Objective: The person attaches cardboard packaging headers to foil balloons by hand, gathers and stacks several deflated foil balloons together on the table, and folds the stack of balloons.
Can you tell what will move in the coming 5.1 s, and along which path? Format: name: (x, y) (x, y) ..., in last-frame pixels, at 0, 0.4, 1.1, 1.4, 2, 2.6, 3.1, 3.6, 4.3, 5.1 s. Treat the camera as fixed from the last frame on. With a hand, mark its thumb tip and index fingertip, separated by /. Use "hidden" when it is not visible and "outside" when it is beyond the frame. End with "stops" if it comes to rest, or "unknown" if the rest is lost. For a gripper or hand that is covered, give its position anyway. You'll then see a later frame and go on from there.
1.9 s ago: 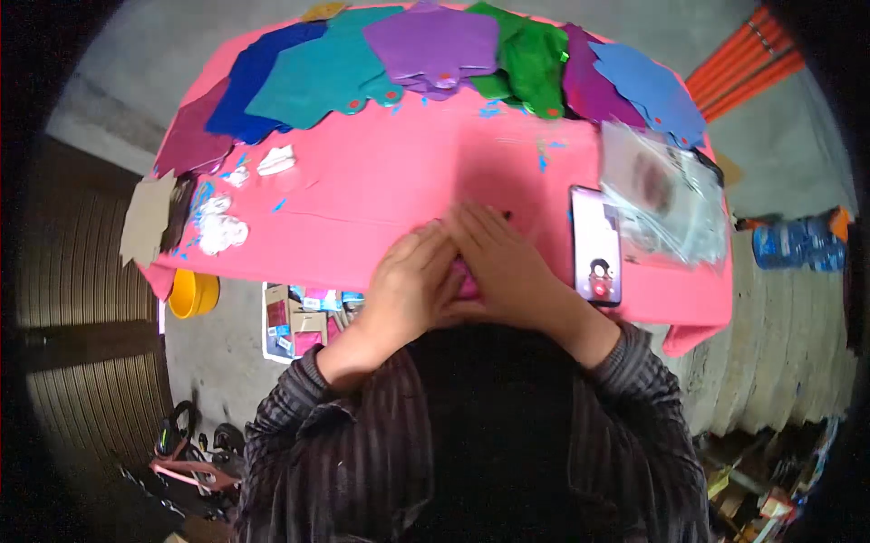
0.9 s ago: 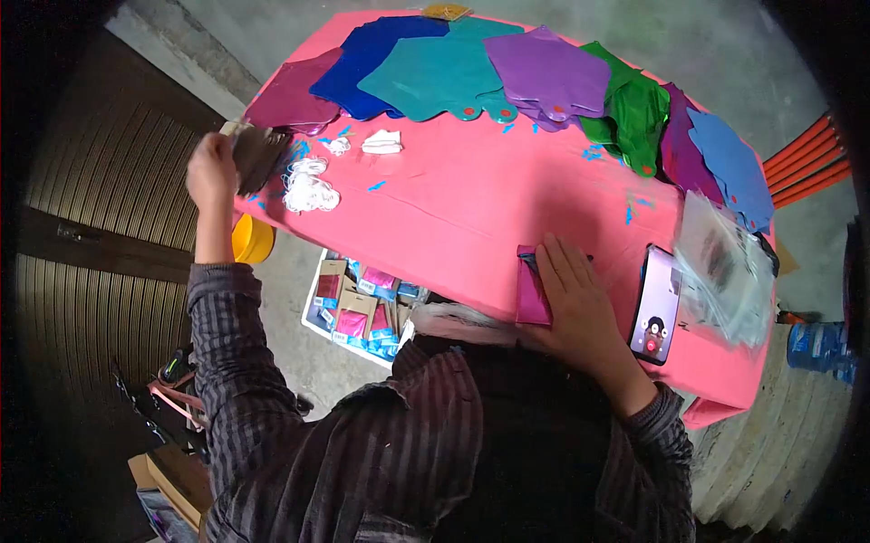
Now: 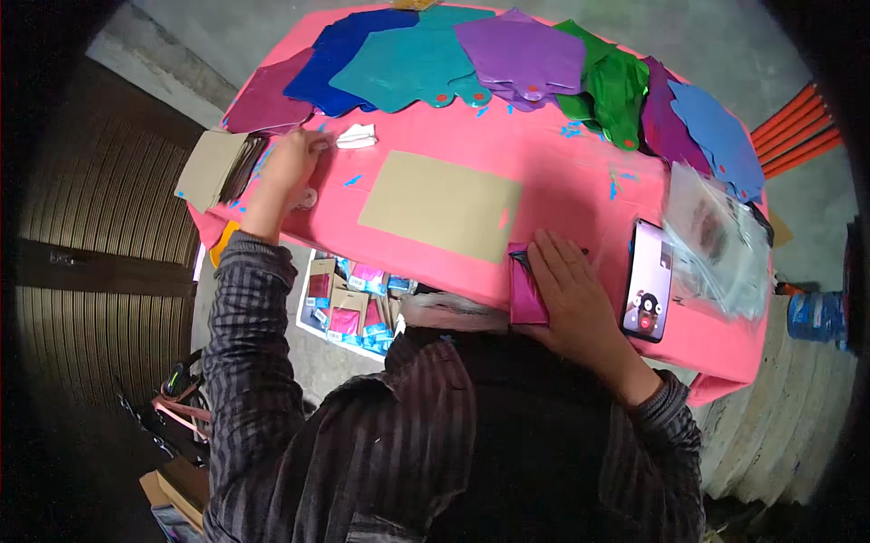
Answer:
folded magenta foil balloon: (530, 285) (530, 288) (536, 286) (589, 281) (500, 251) (488, 234) (497, 229) (507, 232) (518, 249) (533, 238)
cardboard header card with blue flap: (439, 205) (439, 205) (453, 209) (490, 228) (496, 245) (489, 232) (510, 230) (523, 233) (510, 235) (512, 217)
small coiled white ribbon: (319, 144) (415, 178) (433, 197) (461, 223) hidden hidden hidden hidden hidden hidden
left hand: (322, 145)/(323, 138) (413, 185)/(406, 176) (439, 207)/(441, 167) (467, 234)/(451, 183) (439, 300)/(451, 267) (451, 296)/(451, 281) (486, 271)/(479, 244) (484, 267)/(477, 233) (507, 277)/(502, 236) (524, 271)/(521, 224)
right hand: (523, 322)/(534, 246) (526, 320)/(537, 246) (547, 305)/(553, 260) (605, 304)/(604, 265) (516, 236)/(517, 233) (508, 216)/(510, 221) (497, 223)/(506, 219) (503, 293)/(513, 254) (534, 295)/(561, 252) (528, 298)/(544, 276)

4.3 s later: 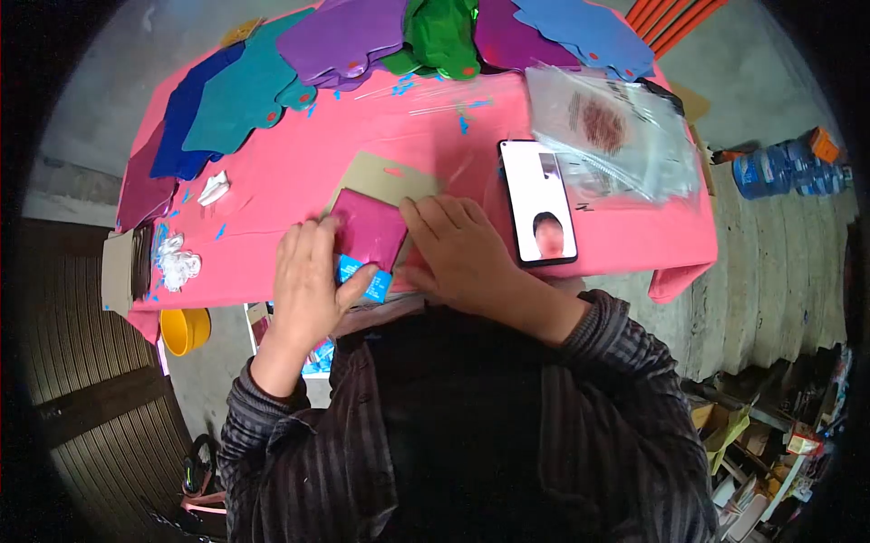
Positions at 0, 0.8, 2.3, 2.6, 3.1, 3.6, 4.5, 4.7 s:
folded magenta foil balloon: (367, 231) (378, 212) (390, 220) (388, 218) (375, 220) (375, 215) (354, 227) (354, 226)
cardboard header card with blue flap: (379, 214) (376, 195) (363, 215) (364, 213) (354, 217) (359, 212) (331, 228) (327, 229)
left hand: (369, 262)/(347, 225) (388, 247)/(364, 205) (385, 267)/(396, 225) (388, 269)/(401, 231) (394, 282)/(401, 245) (400, 274)/(397, 236) (372, 269)/(371, 218) (378, 268)/(374, 216)
right hand: (404, 267)/(412, 213) (397, 274)/(401, 246) (424, 274)/(411, 256) (423, 276)/(415, 257) (410, 241)/(397, 215) (418, 264)/(396, 220) (419, 254)/(400, 216) (443, 238)/(424, 210)

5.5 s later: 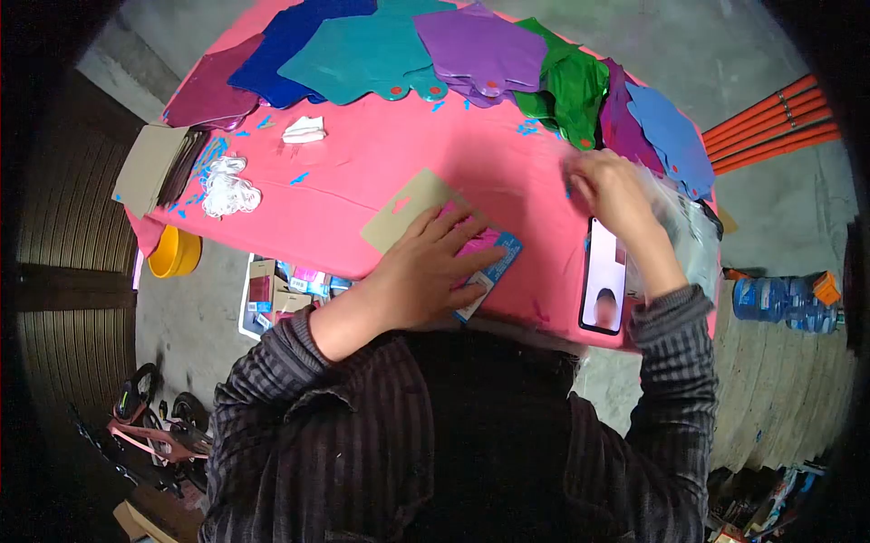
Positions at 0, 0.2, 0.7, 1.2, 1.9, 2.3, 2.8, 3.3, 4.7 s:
folded magenta foil balloon: (472, 244) (469, 245) (468, 247) (470, 245) (480, 248) (476, 255) (460, 266) (455, 259) (456, 271)
cardboard header card with blue flap: (432, 238) (432, 241) (431, 241) (432, 242) (436, 246) (426, 240) (427, 243) (430, 264) (448, 288)
clear plastic straw: hidden (561, 153) (475, 191) (471, 188) hidden hidden hidden hidden hidden
left hand: (478, 288)/(501, 252) (477, 290)/(498, 252) (475, 292)/(497, 253) (472, 290)/(499, 250) (491, 289)/(505, 245) (478, 278)/(479, 229) (463, 263)/(466, 225) (467, 190)/(477, 172) (582, 226)/(588, 218)
right hand: (579, 179)/(576, 168) (568, 177)/(567, 170) (495, 211)/(498, 203) (484, 185)/(488, 174) (525, 272)/(527, 224) (470, 304)/(492, 218) (462, 299)/(484, 219) (462, 296)/(482, 217) (462, 301)/(477, 229)

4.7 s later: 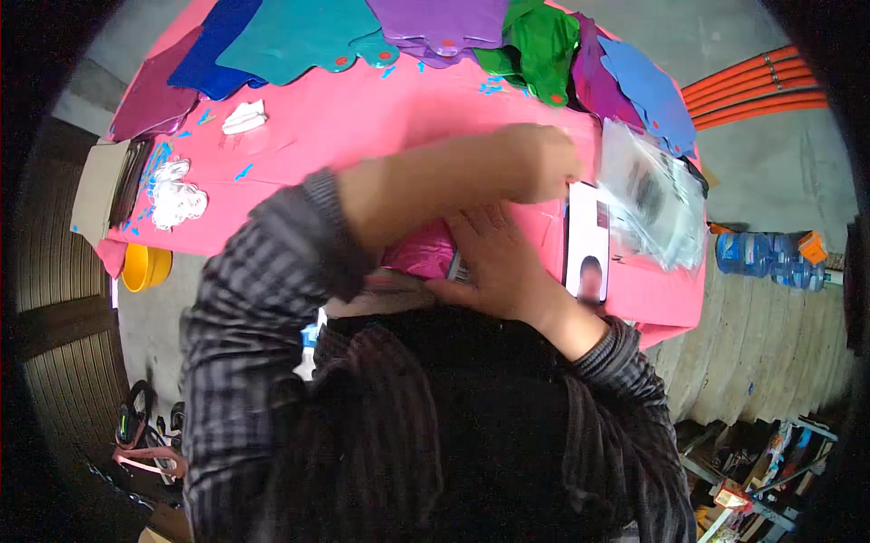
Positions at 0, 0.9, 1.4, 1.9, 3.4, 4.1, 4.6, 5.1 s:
folded magenta foil balloon: (421, 251) (447, 229) stops
cardboard header card with blue flap: (415, 271) (401, 228) stops
black smartphone: (587, 243) (587, 243) (587, 243) (591, 248) (597, 250) (595, 254) (622, 272) (624, 268)
left hand: (559, 190)/(565, 181) (450, 253)/(461, 205) stops
right hand: (432, 283)/(441, 202) (574, 208)/(591, 160) (581, 200)/(589, 182) (572, 210)/(577, 182) (603, 320)/(608, 298) (591, 299)/(630, 250) (645, 315)/(661, 267) (638, 287)/(645, 242)

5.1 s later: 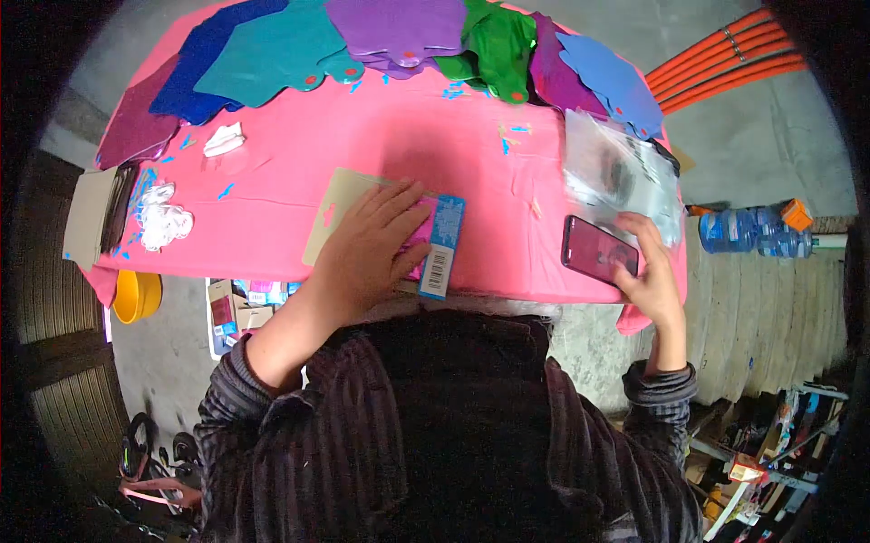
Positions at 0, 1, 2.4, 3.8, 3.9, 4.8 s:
folded magenta foil balloon: (419, 230) (418, 227) (419, 250) (447, 224) (445, 221) (440, 208)
cardboard header card with blue flap: (378, 230) (373, 230) (395, 251) (424, 216) (419, 213) (416, 203)
clear plastic bag with printed text: (618, 174) (603, 164) (412, 142) (354, 159) (352, 155) (360, 153)
right hand: (615, 266)/(616, 221) (596, 188)/(600, 191) (424, 274)/(429, 188) (444, 276)/(471, 194) (445, 268)/(477, 188) (444, 249)/(465, 173)

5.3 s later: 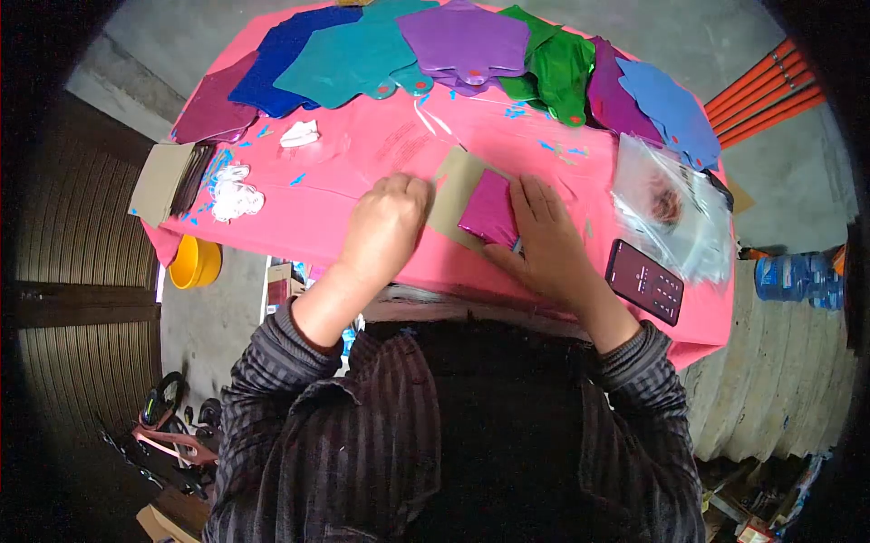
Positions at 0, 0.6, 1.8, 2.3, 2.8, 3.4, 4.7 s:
folded magenta foil balloon: (489, 210) (485, 204) (464, 193) (458, 200) (452, 207) (417, 183) (430, 197)
cardboard header card with blue flap: (469, 204) (469, 198) (450, 181) (441, 188) (431, 195) (399, 176) (406, 197)
clear plastic bag with printed text: (415, 156) (414, 166) (398, 159) (391, 161) (395, 179) (384, 166) (385, 180)
left hand: (420, 202)/(416, 202) (428, 202)/(423, 201) (424, 186)/(418, 180) (412, 185)/(412, 181) (422, 218)/(423, 212) (409, 200)/(404, 198) (422, 223)/(424, 211)
right hand: (485, 248)/(518, 182) (485, 238)/(514, 178) (468, 229)/(486, 167) unknown

